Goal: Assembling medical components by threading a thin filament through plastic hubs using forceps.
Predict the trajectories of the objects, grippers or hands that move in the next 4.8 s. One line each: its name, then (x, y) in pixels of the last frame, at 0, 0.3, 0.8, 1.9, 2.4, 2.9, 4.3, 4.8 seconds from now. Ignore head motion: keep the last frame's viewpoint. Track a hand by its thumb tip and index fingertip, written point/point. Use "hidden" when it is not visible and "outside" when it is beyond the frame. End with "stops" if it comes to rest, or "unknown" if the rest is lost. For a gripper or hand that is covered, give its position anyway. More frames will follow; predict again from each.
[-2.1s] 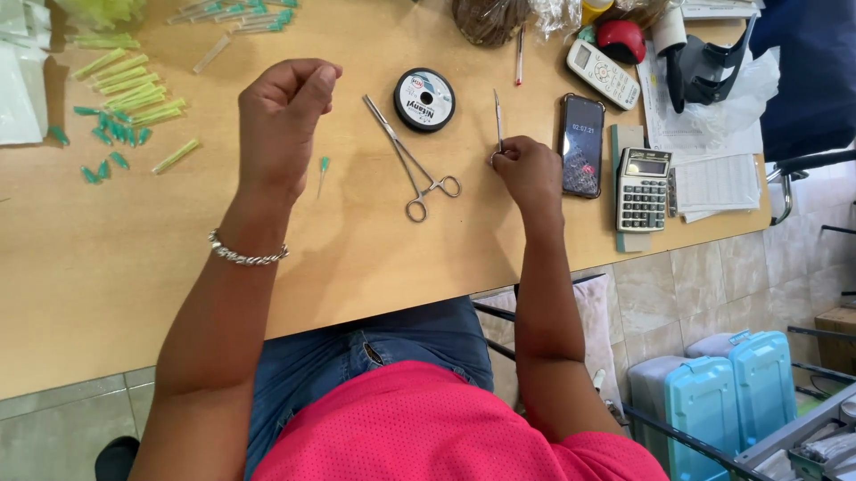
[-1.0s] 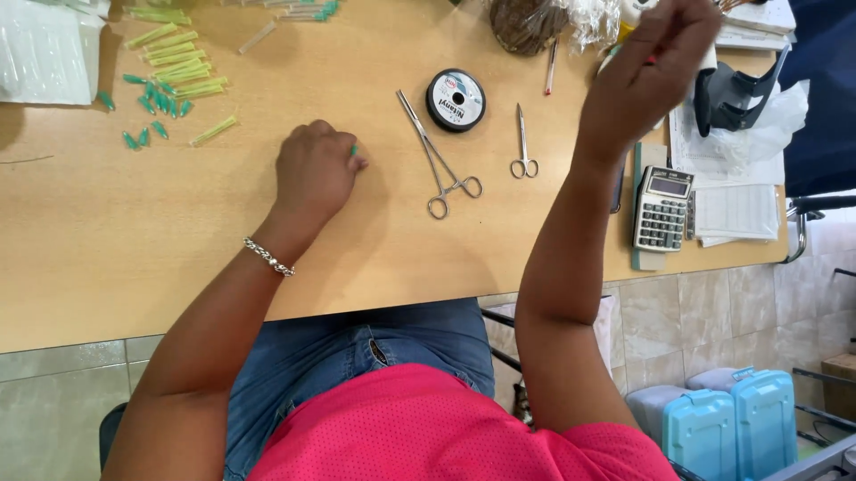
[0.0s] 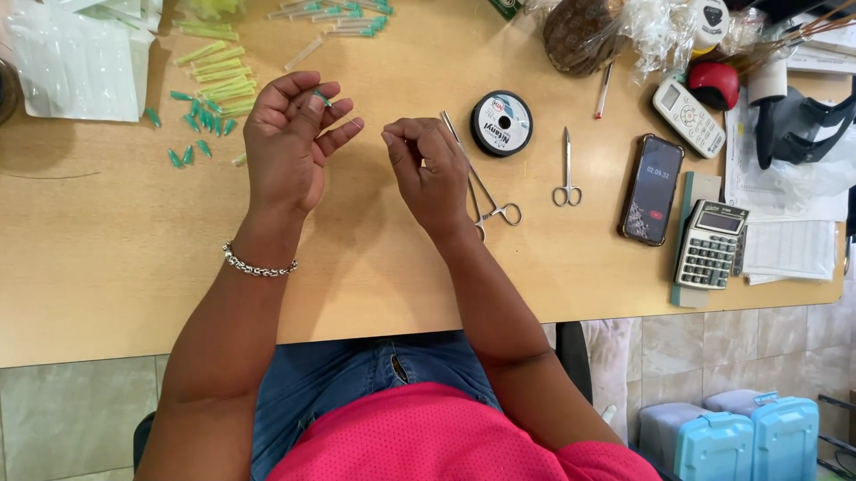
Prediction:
green needle hub: (321, 98) (322, 100) (324, 103) (327, 105) (331, 107) (314, 98) (379, 143) (384, 152)
thin yellow filament: (383, 132) (382, 142) (378, 148) (369, 144) (366, 148) (364, 151) hidden hidden
thin steel needle shaft: (336, 112) (335, 115) (338, 118) (341, 120) (345, 123) (330, 112) (379, 171) (384, 179)
left hand: (319, 96)/(316, 82) (320, 96)/(317, 84) (323, 101)/(320, 87) (326, 104)/(323, 90) (328, 105)/(325, 92) (312, 98)/(300, 75) (379, 146)/(373, 111) (384, 154)/(379, 119)
right hand: (391, 135)/(391, 132) (391, 144)/(390, 150) (385, 147)/(386, 154) (375, 146)/(377, 147) (362, 162)/(397, 128) (370, 150)/(375, 150) (469, 103)/(476, 95) (495, 95)/(491, 99)

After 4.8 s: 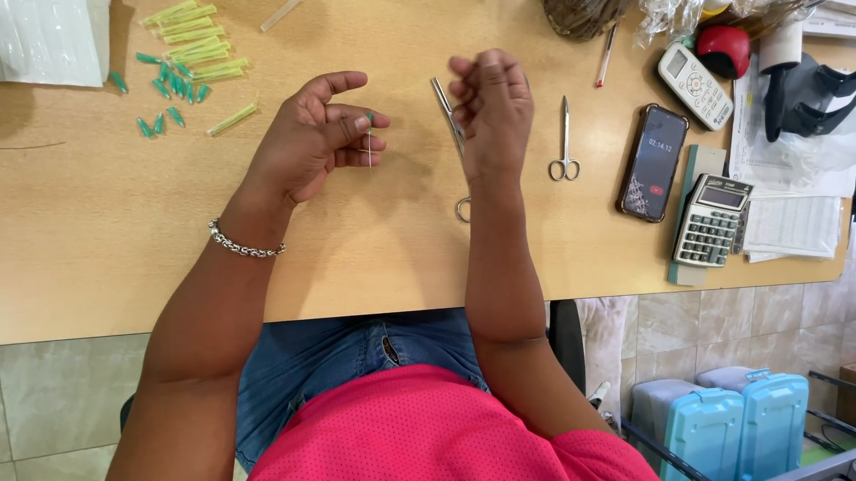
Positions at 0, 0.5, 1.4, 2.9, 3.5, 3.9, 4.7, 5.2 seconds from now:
long steel forceps: (455, 134) (455, 134) (455, 134) (455, 134) (455, 134) (455, 134) (455, 134) (489, 188)
green needle hub: (369, 119) (370, 120) (374, 121) (376, 125) (377, 124) (378, 122) (299, 58) (309, 64)
thin yellow filament: hidden (370, 109) (378, 109) (382, 112) (380, 112) (381, 110) (300, 28) (300, 35)
thin steel needle shaft: (369, 148) (366, 158) (367, 158) (364, 165) (364, 162) (364, 159) (315, 92) (330, 87)
left hand: (369, 120)/(364, 83) (377, 121)/(362, 82) (380, 128)/(362, 82) (375, 128)/(362, 87) (376, 127)/(362, 87) (376, 128)/(363, 87) (306, 69)/(292, 45) (317, 71)/(310, 53)
right hand: (487, 56)/(483, 61) (372, 109)/(370, 115) (388, 104)/(382, 111) (392, 105)/(386, 109) (384, 110)/(383, 117) (388, 107)/(384, 113) (469, 177)/(474, 163) (491, 235)/(516, 202)

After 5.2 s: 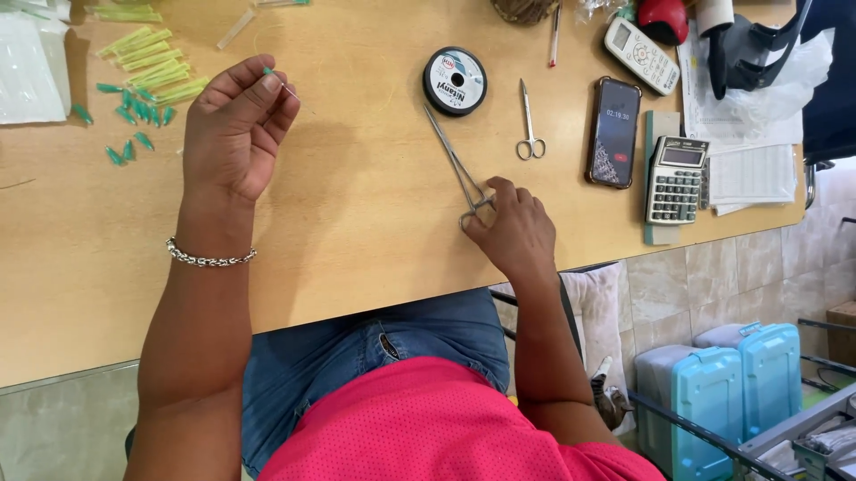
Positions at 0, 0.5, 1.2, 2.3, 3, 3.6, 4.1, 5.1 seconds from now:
long steel forceps: (459, 171) (468, 177) (281, 136) (292, 135) stops
green needle hub: (269, 73) (267, 68) (216, 54) (244, 61) stops
thin yellow filament: (257, 47) (244, 38) (164, 21) hidden hidden hidden hidden hidden
thin steel needle shaft: (293, 94) (302, 88) (255, 46) (272, 51) stops
left hand: (278, 79)/(268, 64) (276, 76)/(264, 66) (221, 57)/(201, 54) (239, 62)/(247, 66) (243, 65)/(249, 72) stops
right hand: (470, 219)/(490, 185) (472, 244)/(489, 217) (289, 224)/(309, 198) (305, 225)/(329, 202) (308, 215)/(330, 198) (307, 214)/(334, 200) (307, 212)/(334, 199) (305, 219)/(333, 207)

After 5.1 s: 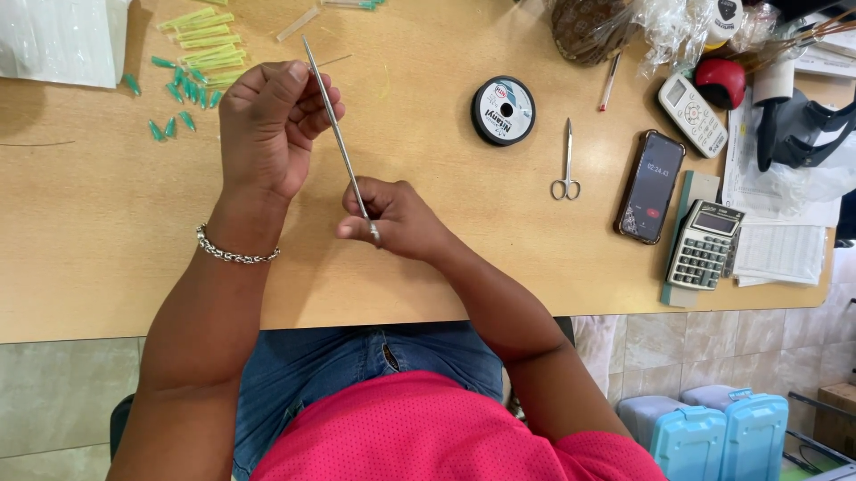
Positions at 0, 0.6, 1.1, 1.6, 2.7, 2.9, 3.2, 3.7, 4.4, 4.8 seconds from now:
long steel forceps: (340, 142) (350, 154) (383, 220) stops
green needle hub: (305, 68) (316, 74) (302, 54) (371, 113) hidden hidden hidden (257, 84) stops
thin yellow filament: hidden hidden hidden (388, 118) hidden hidden (391, 129) (385, 93) (377, 128) (382, 142)
thin steel needle shaft: (333, 60) (341, 66) hidden hidden hidden hidden hidden hidden (366, 137) (373, 141)
left hand: (303, 66)/(305, 81) (309, 77)/(320, 85) (289, 58)/(307, 63) (359, 108)/(375, 118) unknown
right hand: (335, 228)/(364, 220) (344, 250)/(364, 218) (428, 259)/(424, 214) (389, 143)/(399, 122) (673, 123)/(668, 123) (578, 100)/(577, 97) (401, 135)/(407, 138) (399, 152)/(411, 162) (390, 132)/(389, 125) (391, 142)/(392, 143)

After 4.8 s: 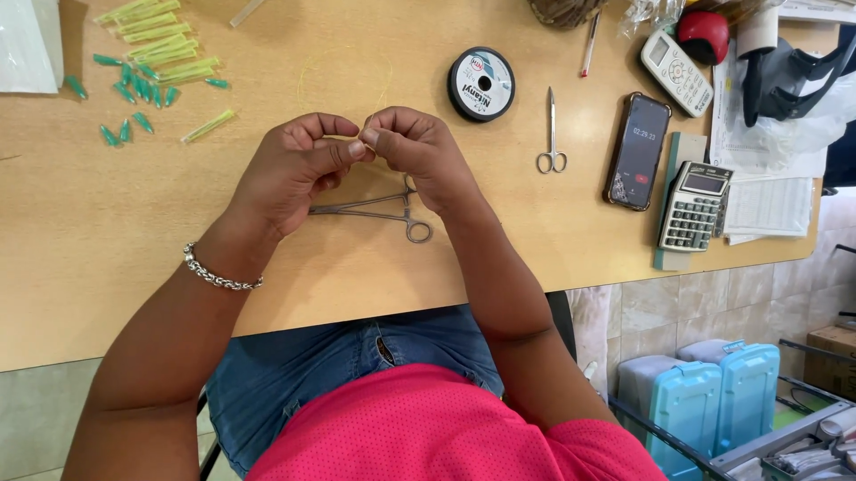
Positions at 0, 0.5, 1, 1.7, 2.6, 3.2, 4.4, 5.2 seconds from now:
small steel scissors: (551, 136) (551, 136) (551, 136) (551, 136) (551, 136) (551, 136) (551, 136) (464, 181)
thin yellow filament: (356, 135) (344, 65) (344, 68) (343, 67) (343, 67) (344, 69) (327, 79) (299, 43)
thin steel needle shaft: (346, 134) (356, 138) (365, 143) (365, 141) (365, 142) (364, 142) (345, 123) hidden
left hand: (367, 148)/(352, 131) (361, 151)/(347, 118) (362, 156)/(353, 122) (361, 156)/(354, 124) (361, 159)/(351, 121) (362, 159)/(352, 123) (351, 138)/(333, 106) (329, 117)/(307, 86)
right hand: (364, 134)/(366, 136) (362, 131)/(365, 132) (372, 121)/(374, 128) (371, 120)/(374, 126) (374, 121)/(377, 134) (376, 122)/(376, 136) (510, 131)/(514, 126) (441, 201)/(452, 195)

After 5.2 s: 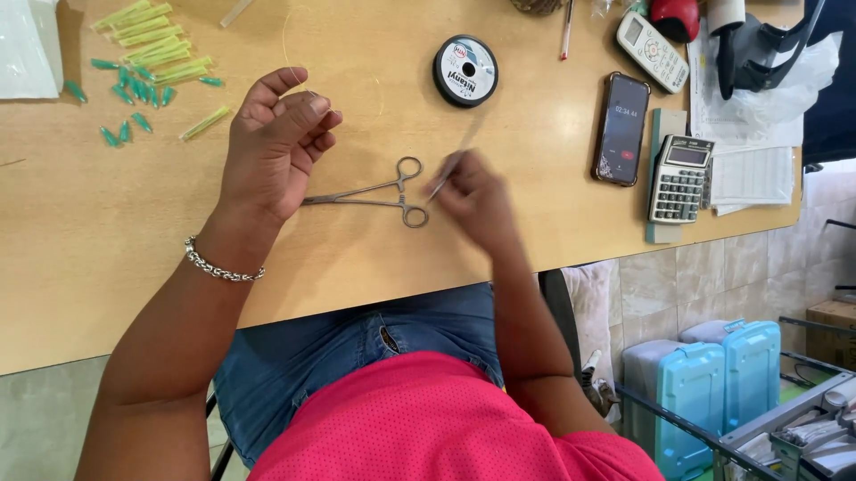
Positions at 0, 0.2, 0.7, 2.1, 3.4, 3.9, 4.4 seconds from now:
small steel scissors: (455, 160) (362, 210) (352, 180) (506, 136) stops
thin yellow filament: (289, 33) (288, 37) (306, 63) (358, 137) (328, 58) stops
left hand: (322, 103)/(298, 76) (330, 106)/(301, 84) (345, 121)/(318, 101) (355, 136)/(335, 106) (363, 146)/(341, 117) stops
right hand: (434, 184)/(445, 177) (343, 247)/(352, 230) (327, 217)/(347, 208) (356, 114)/(349, 115) (357, 115)/(360, 121) stops

